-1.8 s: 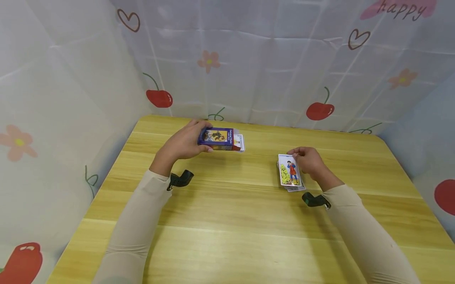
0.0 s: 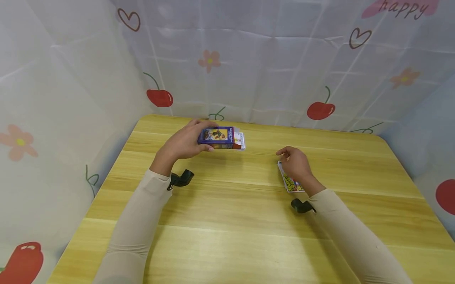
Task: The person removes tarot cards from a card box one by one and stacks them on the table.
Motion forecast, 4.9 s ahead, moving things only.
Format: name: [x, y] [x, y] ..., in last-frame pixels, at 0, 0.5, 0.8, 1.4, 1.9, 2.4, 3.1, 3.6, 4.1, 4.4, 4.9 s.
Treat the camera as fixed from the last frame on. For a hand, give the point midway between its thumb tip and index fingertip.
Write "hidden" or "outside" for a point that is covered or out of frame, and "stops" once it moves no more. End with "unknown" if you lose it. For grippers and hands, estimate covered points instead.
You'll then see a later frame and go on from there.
tarot card with blue and red figure: [238, 140] [238, 140] [238, 139] [239, 140] [242, 141] [245, 140] [278, 144] [291, 171] [292, 175] stops
right hand: [282, 156] [262, 147] [251, 139] [248, 140] [252, 140] [261, 139] [297, 141] [301, 157] [298, 161] stops

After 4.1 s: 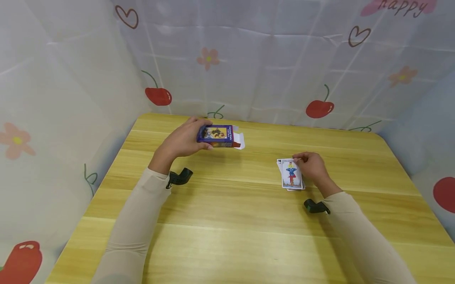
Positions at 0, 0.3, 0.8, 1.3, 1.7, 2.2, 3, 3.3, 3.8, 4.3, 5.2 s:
tarot card with gray detailed picture: hidden hidden hidden hidden hidden hidden hidden [240, 139] [243, 138] [255, 137] [293, 170]
right hand: [297, 159] [296, 162] [295, 160] [273, 149] [257, 143] [245, 139] [239, 145] [244, 145] [252, 138] [273, 134] [297, 154]

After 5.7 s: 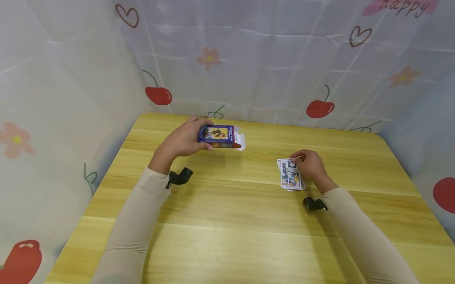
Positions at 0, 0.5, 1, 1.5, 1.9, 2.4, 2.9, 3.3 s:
white tarot card with dark red figure: hidden hidden hidden hidden [241, 138] [244, 138] [271, 143] [289, 163]
right hand: [295, 159] [294, 158] [256, 138] [240, 138] [251, 136] [261, 137] [287, 136] [295, 145]

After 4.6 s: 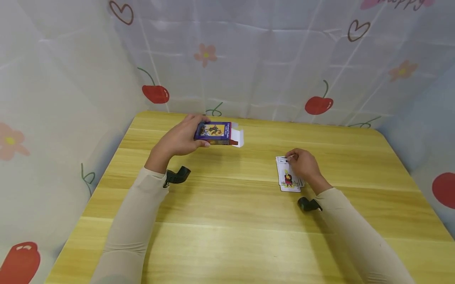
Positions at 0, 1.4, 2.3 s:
tarot card with red figure and yellow circles: hidden [238, 138] [273, 143]

